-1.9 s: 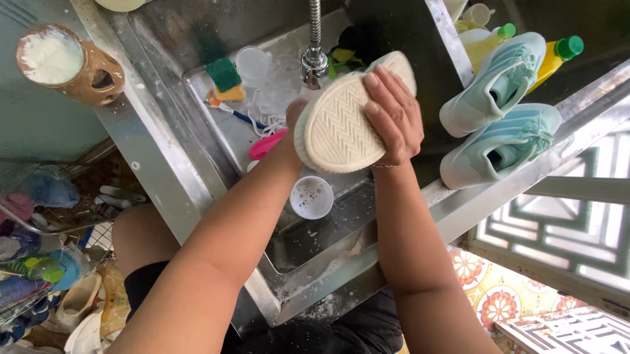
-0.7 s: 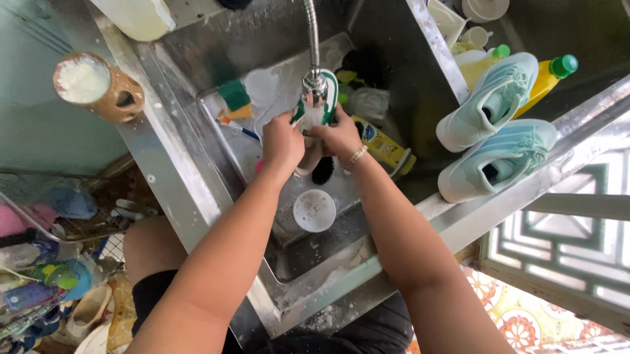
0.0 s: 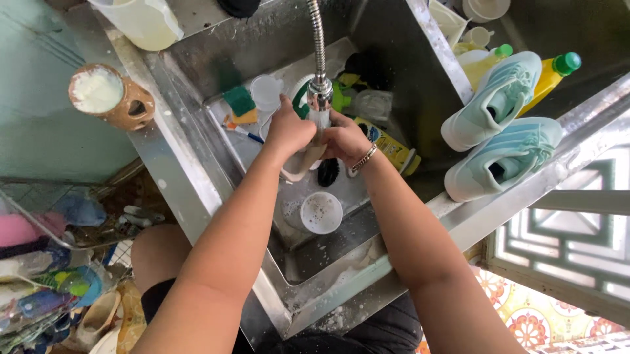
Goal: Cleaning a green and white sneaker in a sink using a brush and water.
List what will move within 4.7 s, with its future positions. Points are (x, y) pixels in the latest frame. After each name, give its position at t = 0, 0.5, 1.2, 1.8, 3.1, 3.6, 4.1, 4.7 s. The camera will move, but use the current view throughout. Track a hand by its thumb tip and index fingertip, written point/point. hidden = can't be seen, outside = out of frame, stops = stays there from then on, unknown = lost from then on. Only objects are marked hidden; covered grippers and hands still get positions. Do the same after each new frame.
green and white sneaker: (307, 126) (320, 115) (326, 118) (321, 135) (321, 132) (328, 124) (364, 103) (368, 103)
left hand: (306, 124)/(278, 93) (314, 107)/(309, 76) (318, 108)/(326, 98) (306, 127)/(310, 120) (317, 123)/(319, 111) (315, 117)/(323, 106) (321, 139)/(315, 128) (321, 129)/(322, 125)
right hand: (322, 136)/(313, 110) (332, 124)/(343, 90) (342, 116)/(357, 86) (321, 134)/(331, 128) (325, 133)/(327, 118) (328, 128)/(337, 111) (362, 110)/(386, 104) (368, 110)/(394, 104)

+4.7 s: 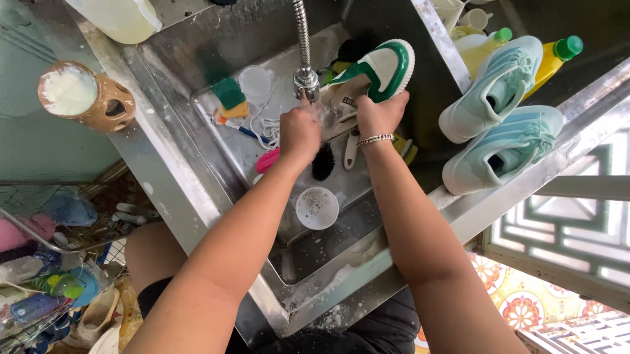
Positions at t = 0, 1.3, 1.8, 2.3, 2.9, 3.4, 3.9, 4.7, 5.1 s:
green and white sneaker: (362, 88) (400, 92) (369, 90) (362, 98) (349, 126) (352, 130) (351, 125) (364, 97) (373, 91)
chrome flexible faucet sprayer: (306, 83) (306, 83) (348, 70) (354, 68) (350, 69) (349, 69) (349, 68) (348, 73) (340, 76)
left hand: (314, 117)/(315, 114) (268, 90)/(291, 109) (342, 73)/(351, 49) (350, 76)/(353, 50) (347, 75)/(352, 50) (349, 75)/(352, 52) (347, 75)/(346, 51) (344, 78)/(345, 54) (340, 78)/(340, 58)
right hand: (363, 96)/(390, 89) (412, 96)/(433, 101) (369, 99)/(374, 88) (366, 93)/(370, 81) (366, 106)/(357, 109) (364, 116)/(360, 115) (362, 114)/(357, 112) (371, 99)/(374, 84) (385, 89)/(388, 85)

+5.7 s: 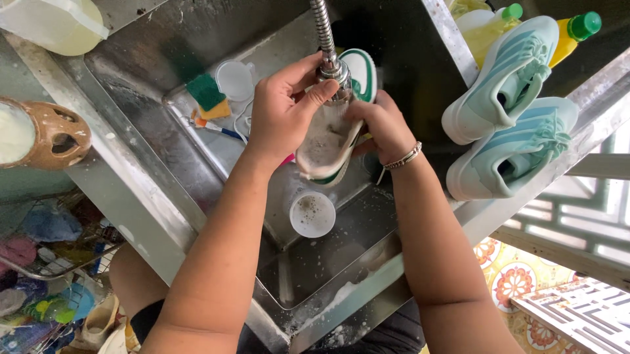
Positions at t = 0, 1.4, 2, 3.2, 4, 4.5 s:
green and white sneaker: (337, 118) (351, 102) (342, 113) (449, 91) (436, 69) (361, 101)
chrome flexible faucet sprayer: (335, 80) (338, 85) (337, 86) (310, 84) stops
left hand: (333, 83)/(330, 55) (337, 92)/(334, 58) (335, 91)/(333, 59) (332, 118)/(347, 113) (358, 113)/(347, 93) (272, 69)/(280, 62)
right hand: (351, 109)/(346, 104) (366, 103)/(363, 90) (359, 105)/(354, 97) (425, 110)/(511, 120) (455, 78)/(473, 61) (398, 80)/(373, 89)

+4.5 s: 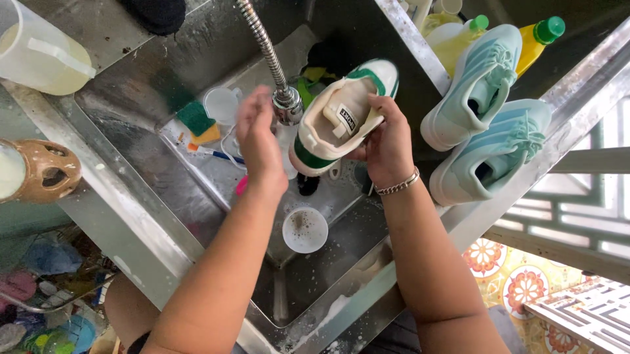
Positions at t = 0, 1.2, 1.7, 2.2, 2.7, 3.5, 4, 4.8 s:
green and white sneaker: (343, 116) (341, 125) (331, 148) (339, 149) (353, 145) (386, 124) (344, 149) (262, 314)
chrome flexible faucet sprayer: (286, 104) (321, 92) (319, 91) (313, 93) (290, 95) stops
left hand: (254, 93)/(261, 86) (320, 111)/(316, 80) (319, 108)/(315, 80) (314, 106)/(310, 82) (265, 97)/(266, 66) (214, 3)/outside (226, 93)/(215, 62) (231, 344)/(228, 310)
right hand: (374, 94)/(353, 104) (358, 113)/(357, 113) (348, 137)/(343, 135) (350, 151)/(354, 124) (358, 148)/(374, 138) (384, 121)/(418, 115) (347, 143)/(373, 117) (336, 149)/(341, 130)

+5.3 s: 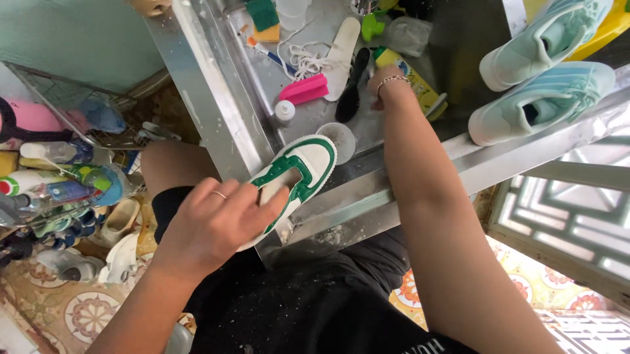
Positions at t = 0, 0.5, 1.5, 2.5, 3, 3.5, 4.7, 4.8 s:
green and white sneaker: (285, 187) (284, 195) (272, 245) (308, 222) (310, 224) (315, 221) (313, 192) (314, 194)
white brush with orange grip: (369, 99) (346, 112) (383, 150) (354, 210) (379, 199) (352, 231) (337, 232) (327, 241)
left hand: (255, 207)/(281, 191) (278, 227)/(281, 215) (292, 248)/(295, 243) (287, 193)/(322, 194) (284, 194)/(328, 191) (345, 255)/(356, 219) (358, 248)/(350, 236) (358, 249)/(358, 228)
right hand: (374, 85)/(379, 89) (349, 118)/(353, 105) (400, 159)/(388, 149) (349, 214)/(358, 209) (364, 204)/(375, 199) (362, 230)/(367, 225) (351, 230)/(355, 217) (344, 243)/(345, 228)

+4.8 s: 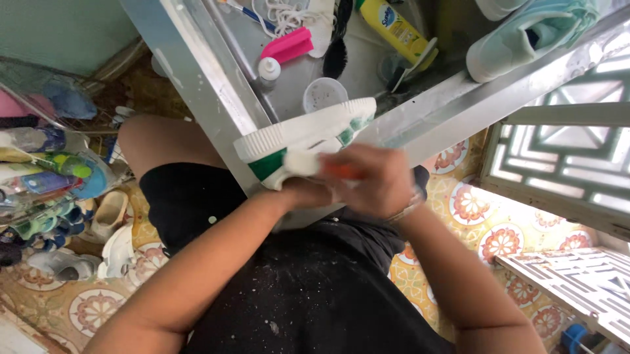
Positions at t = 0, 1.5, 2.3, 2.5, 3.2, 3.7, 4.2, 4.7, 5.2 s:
green and white sneaker: (303, 141) (302, 141) (295, 136) (291, 135) (338, 114) (323, 108) (319, 106) (327, 103) (326, 113)
white brush with orange grip: (323, 166) (377, 116) (350, 142) (381, 122) (418, 97) (326, 149) (358, 114) (315, 150) (352, 105)
left hand: (355, 187)/(353, 171) (356, 170)/(350, 163) (348, 184)/(333, 178) (341, 194)/(333, 142) (287, 107)/(335, 108) (237, 66)/(316, 77) (228, 48)/(312, 49) (252, 36)/(325, 44) (273, 31)/(348, 68)
right hand: (340, 171)/(340, 153) (366, 136)/(369, 121) (357, 146)/(371, 134) (364, 142)/(373, 138) (398, 110)/(408, 111) (347, 144)/(352, 138) (345, 132)/(355, 132) (328, 140)/(336, 137) (354, 117)/(361, 109)

